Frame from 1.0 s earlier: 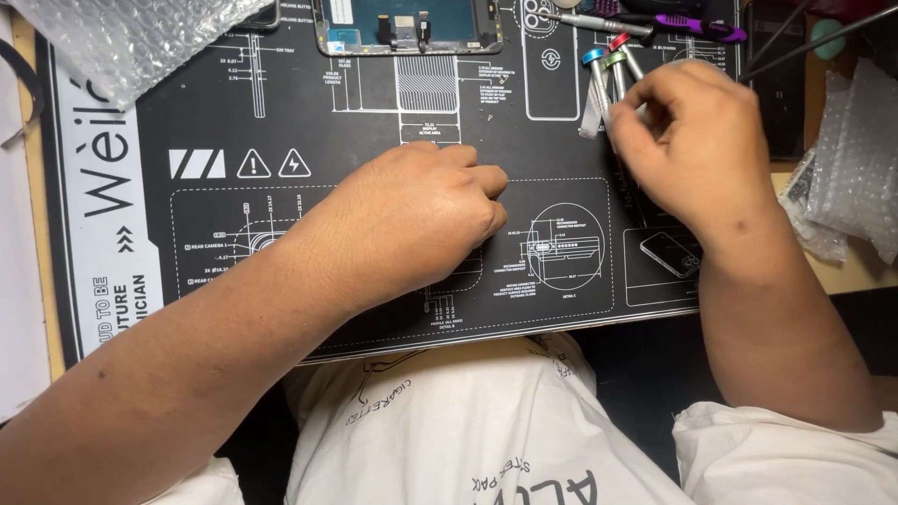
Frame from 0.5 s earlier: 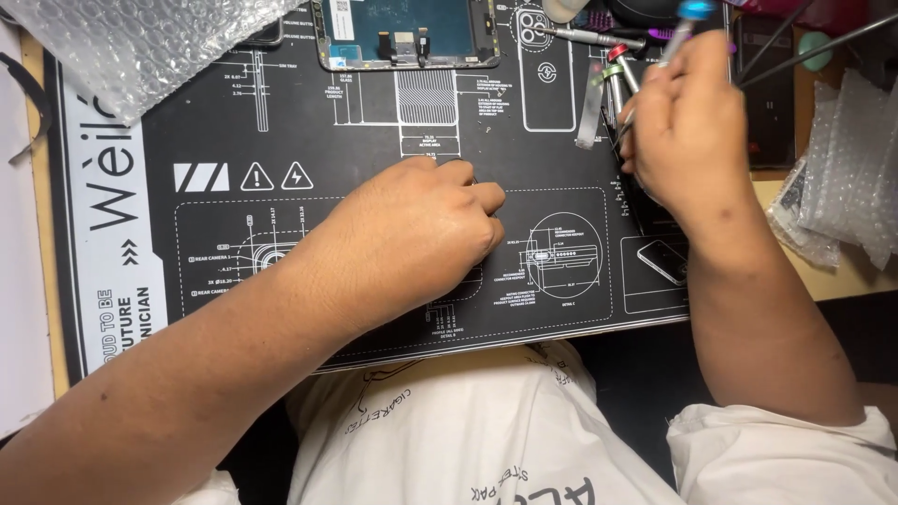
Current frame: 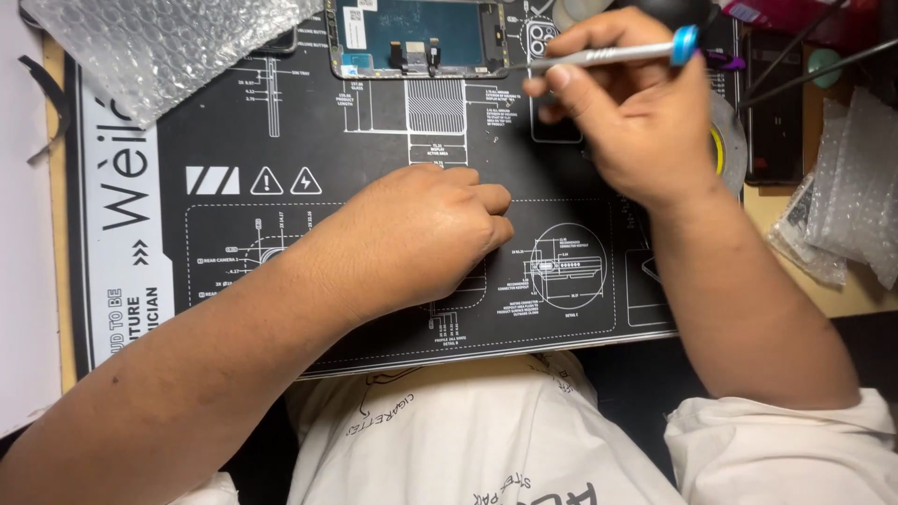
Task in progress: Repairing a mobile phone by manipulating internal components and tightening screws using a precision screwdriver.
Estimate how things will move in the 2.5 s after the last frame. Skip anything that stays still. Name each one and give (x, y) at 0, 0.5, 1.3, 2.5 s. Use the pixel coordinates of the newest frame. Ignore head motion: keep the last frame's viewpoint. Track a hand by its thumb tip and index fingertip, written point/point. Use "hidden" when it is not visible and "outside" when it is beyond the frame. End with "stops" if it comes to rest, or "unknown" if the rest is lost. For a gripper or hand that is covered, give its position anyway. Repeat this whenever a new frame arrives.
silver precision screwdriver with blue cap: (609, 56) (576, 152) (556, 171) (579, 121)
left hand: (461, 234)/(469, 250) (371, 75)/(377, 83) (385, 123)/(363, 141) (389, 124)/(361, 142)
right hand: (549, 65)/(556, 51) (523, 162)/(532, 147) (506, 188)/(515, 183) (533, 114)/(534, 107)

